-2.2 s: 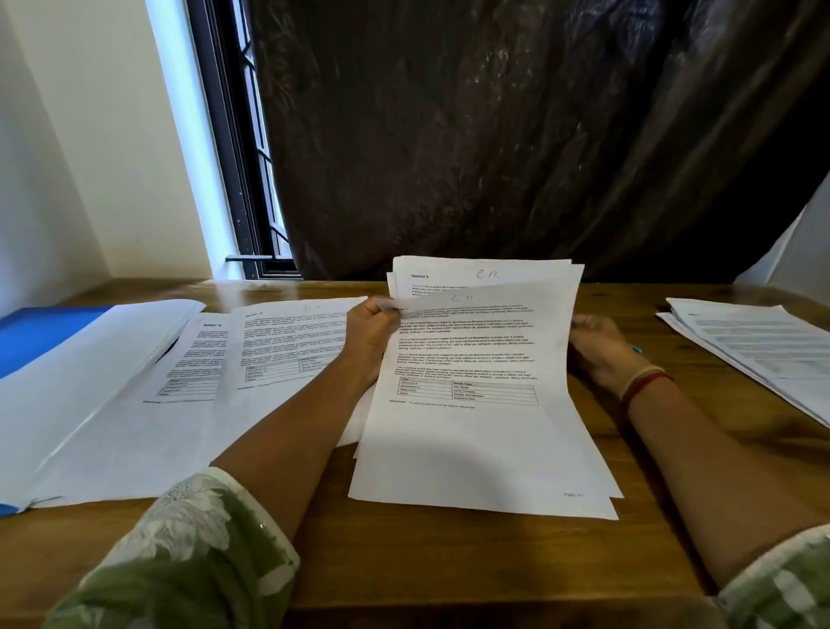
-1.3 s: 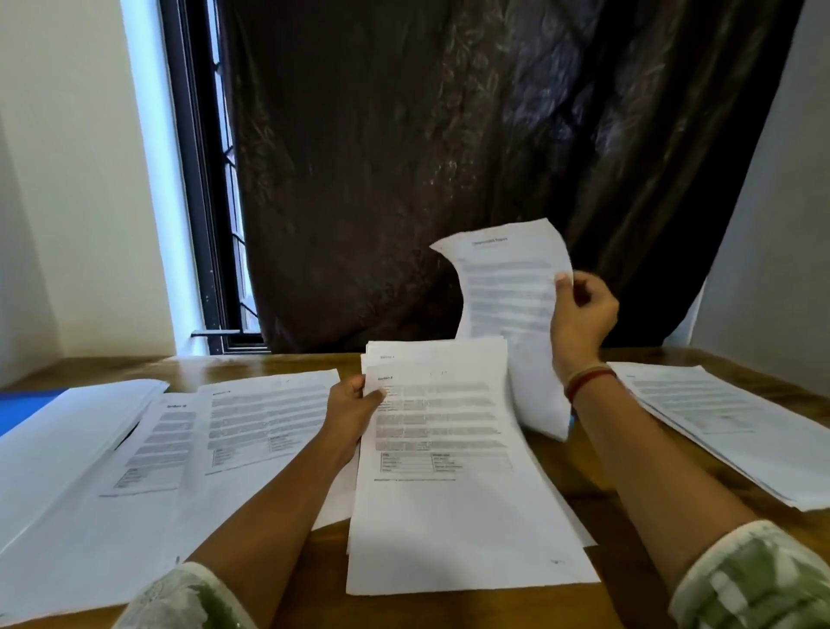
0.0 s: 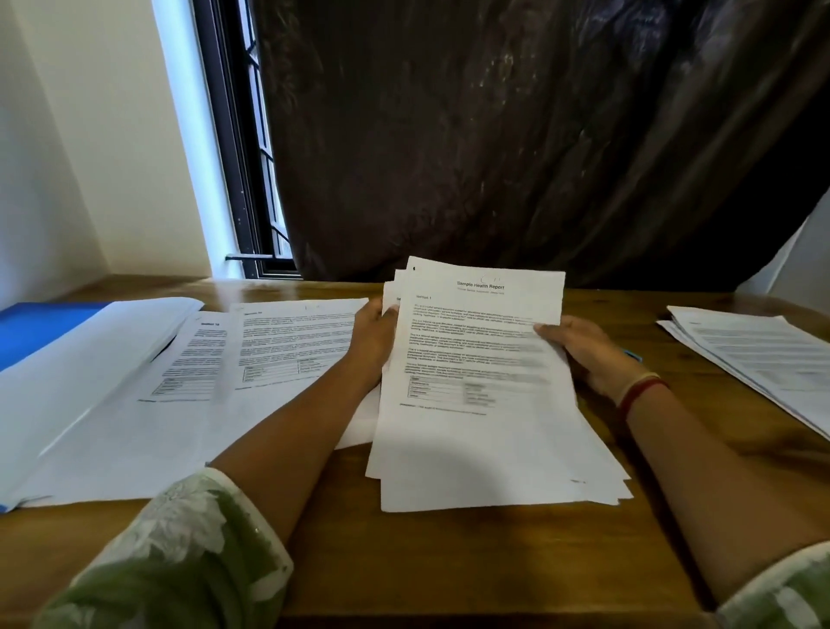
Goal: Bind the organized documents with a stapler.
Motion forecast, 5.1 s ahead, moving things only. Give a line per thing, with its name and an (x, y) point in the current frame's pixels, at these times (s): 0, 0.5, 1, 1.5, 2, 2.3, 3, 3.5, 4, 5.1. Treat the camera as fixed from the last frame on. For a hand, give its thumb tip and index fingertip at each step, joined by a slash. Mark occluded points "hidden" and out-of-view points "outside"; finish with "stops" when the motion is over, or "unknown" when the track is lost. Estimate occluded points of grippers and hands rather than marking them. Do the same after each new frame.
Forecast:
left hand: (401, 300)/(405, 302) (384, 292)/(394, 295) (421, 308)/(389, 269) (412, 310)/(407, 304) (417, 315)/(418, 312) (415, 316)/(418, 310) (419, 317)/(419, 298) (421, 318)/(414, 316) (416, 311)/(422, 304) (414, 299)/(422, 296)
right hand: (532, 328)/(531, 328) (518, 332)/(510, 324) (523, 333)/(517, 320) (543, 316)/(540, 320) (561, 310)/(571, 315) (566, 304)/(566, 292) (559, 303)/(537, 311) (573, 300)/(571, 298) (555, 310)/(549, 316) (550, 307)/(532, 299)

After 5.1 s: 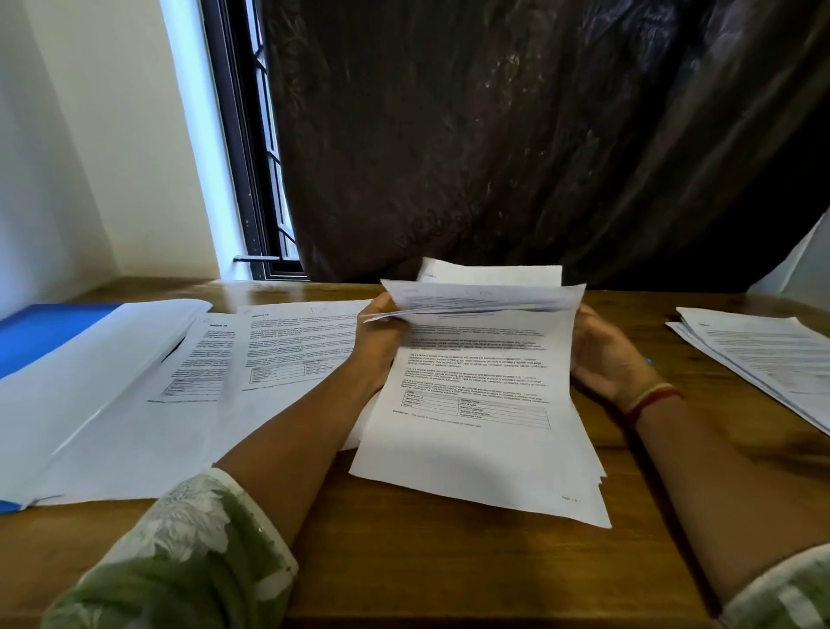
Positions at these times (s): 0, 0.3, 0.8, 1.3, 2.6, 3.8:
stack of printed white pages: (482, 392) (480, 394) (482, 395) (483, 359) (540, 212) (526, 241)
left hand: (419, 302)/(427, 299) (418, 321)/(427, 316) (412, 332)/(416, 317) (410, 297)/(401, 286) (441, 233)/(450, 222) (442, 288)/(446, 273)
right hand: (555, 309)/(537, 302) (545, 310)/(544, 304) (554, 304)/(540, 295) (523, 344)/(516, 328) (589, 251)/(611, 225) (585, 298)/(580, 280)

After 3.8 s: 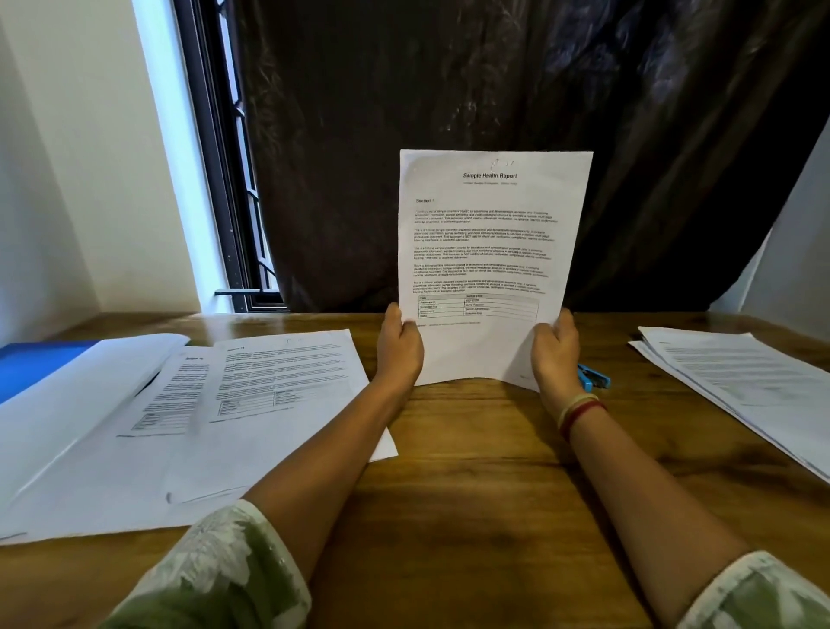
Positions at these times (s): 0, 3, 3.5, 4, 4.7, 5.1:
stack of printed white pages: (485, 270) (459, 395) (470, 417) (464, 427) stops
left hand: (407, 316)/(412, 302) (380, 351)/(401, 356) (407, 349)/(418, 359) (386, 322)/(398, 315) (386, 335)/(388, 331) (390, 341)/(392, 335)
right hand: (543, 321)/(538, 304) (512, 361)/(506, 371) (517, 368)/(506, 362) (502, 367)/(491, 365) stops

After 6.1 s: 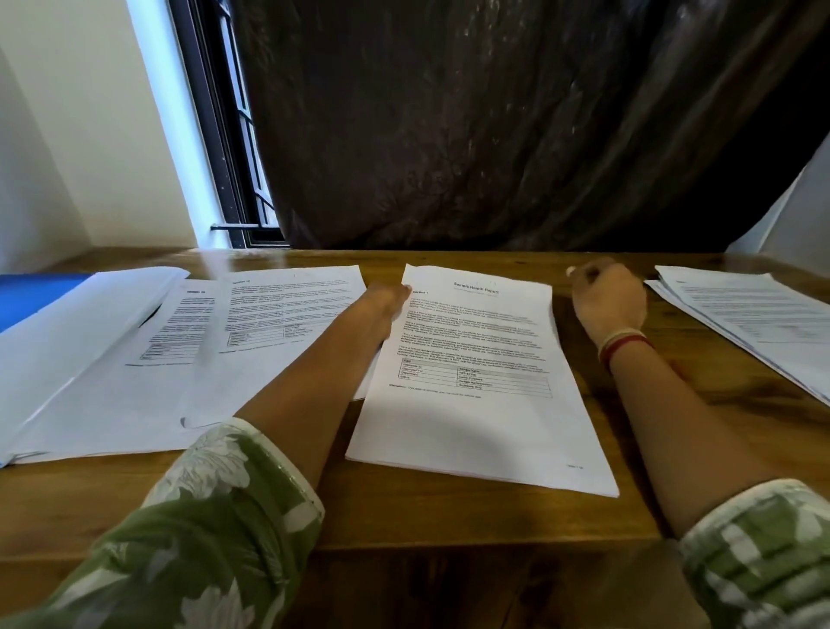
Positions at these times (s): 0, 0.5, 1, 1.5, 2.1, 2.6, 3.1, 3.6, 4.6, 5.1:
stack of printed white pages: (477, 371) (491, 386) (520, 421) (515, 427) (502, 412) (525, 415) stops
small blue stapler: (607, 292) (605, 269) (535, 270) (525, 272) (528, 261) (529, 254) (523, 252) (496, 260) (497, 256) (490, 261)
left hand: (414, 286)/(415, 300) (431, 288)/(434, 306) (482, 295)/(487, 311) (473, 296)/(470, 301) (449, 294)/(446, 295) (463, 287)/(462, 292) (479, 281)/(477, 279) (475, 284)/(475, 282) (478, 284)/(479, 289) (482, 290)/(481, 292)
right hand: (572, 268)/(590, 272) (618, 257)/(616, 262) (504, 284)/(520, 270) (497, 289)/(510, 269) (519, 266)/(520, 258) (524, 252)/(533, 245) (516, 252)/(532, 243) (494, 258)/(497, 266) (487, 272)/(495, 241) (489, 261)/(481, 278)

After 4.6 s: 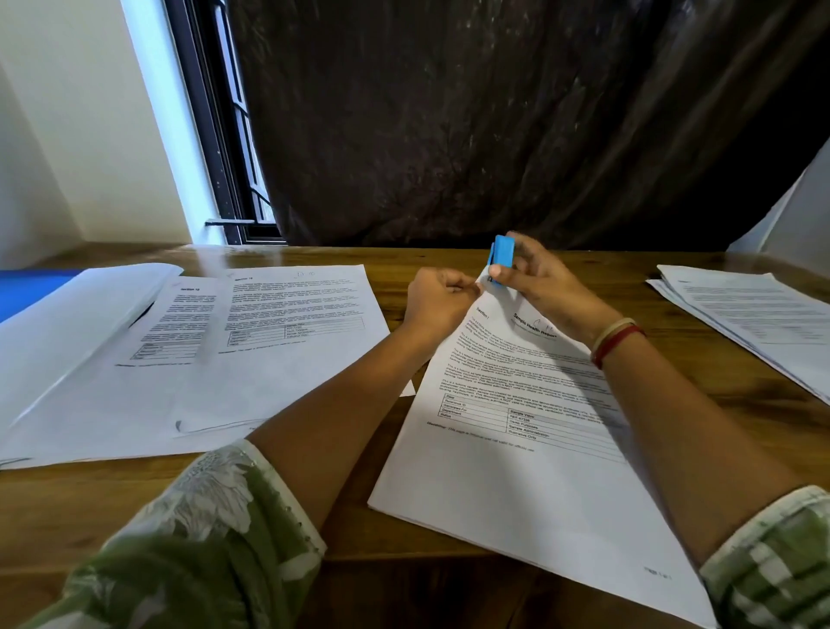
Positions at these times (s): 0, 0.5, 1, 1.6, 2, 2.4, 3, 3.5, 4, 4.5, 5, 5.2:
stack of printed white pages: (529, 415) (530, 420) (530, 422) (526, 425) (524, 425) (522, 425) (522, 424) (462, 342) (458, 345) (419, 315) (364, 328) (345, 334)
small blue stapler: (501, 254) (494, 260) (495, 261) (487, 256) (498, 260) (523, 248) (565, 247) (568, 283) (550, 305) stops
left hand: (481, 283)/(481, 289) (484, 289)/(483, 291) (485, 290)/(483, 294) (506, 272)/(485, 291) (442, 239)/(480, 287) (473, 290)/(475, 298) (476, 315)/(480, 307) (374, 264)/(381, 261) (369, 270)/(372, 273) (317, 264)/(319, 258) (289, 297)/(275, 270) (275, 286)/(264, 276)
right hand: (489, 271)/(498, 239) (492, 259)/(484, 277) (490, 260)/(483, 275) (476, 269)/(476, 276) (491, 255)/(486, 270) (522, 240)/(516, 249) (559, 242)/(569, 250) (554, 287)/(577, 285) (543, 280)/(573, 272) (490, 322)/(486, 290) (427, 323)/(436, 290) (409, 333)/(414, 308)

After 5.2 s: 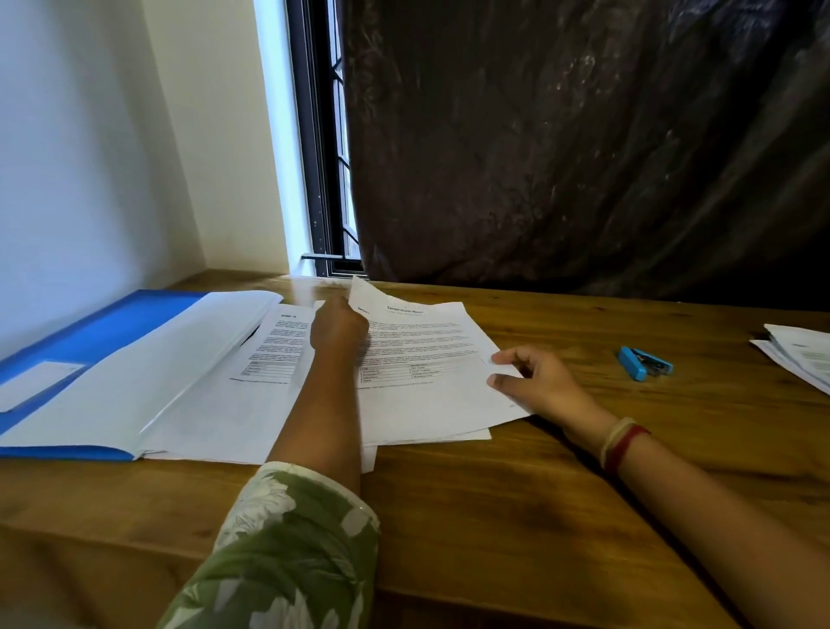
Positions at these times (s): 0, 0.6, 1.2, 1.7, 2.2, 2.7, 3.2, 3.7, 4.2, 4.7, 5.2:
stack of printed white pages: (418, 368) (412, 372) (391, 364) stops
small blue stapler: (643, 363) (643, 363) (642, 359) (641, 357) (773, 344) outside (824, 365) (826, 344) (765, 345) (704, 363) (683, 373)
stack of printed white pages: (801, 353) (801, 353) (801, 353) (801, 353) (801, 353) (801, 353) outside outside (683, 346) (557, 370) (552, 380)
left hand: (362, 319)/(352, 308) (409, 343)/(370, 329) (568, 353)/(536, 307) (584, 387)/(562, 346) (671, 385)/(654, 366) (775, 377)/(749, 353) (825, 358)/(800, 368) (751, 339)/(752, 336) (555, 293)/(554, 296) (468, 315)/(470, 313) (456, 329)/(461, 328)
right hand: (486, 375)/(492, 350) (488, 382)/(495, 364) (596, 331)/(617, 314) (627, 354)/(648, 349) (795, 344)/(754, 338) (826, 363)/outside (813, 381)/outside (812, 343)/outside (747, 327)/(773, 337) (688, 363)/(708, 353) (676, 351)/(702, 339)

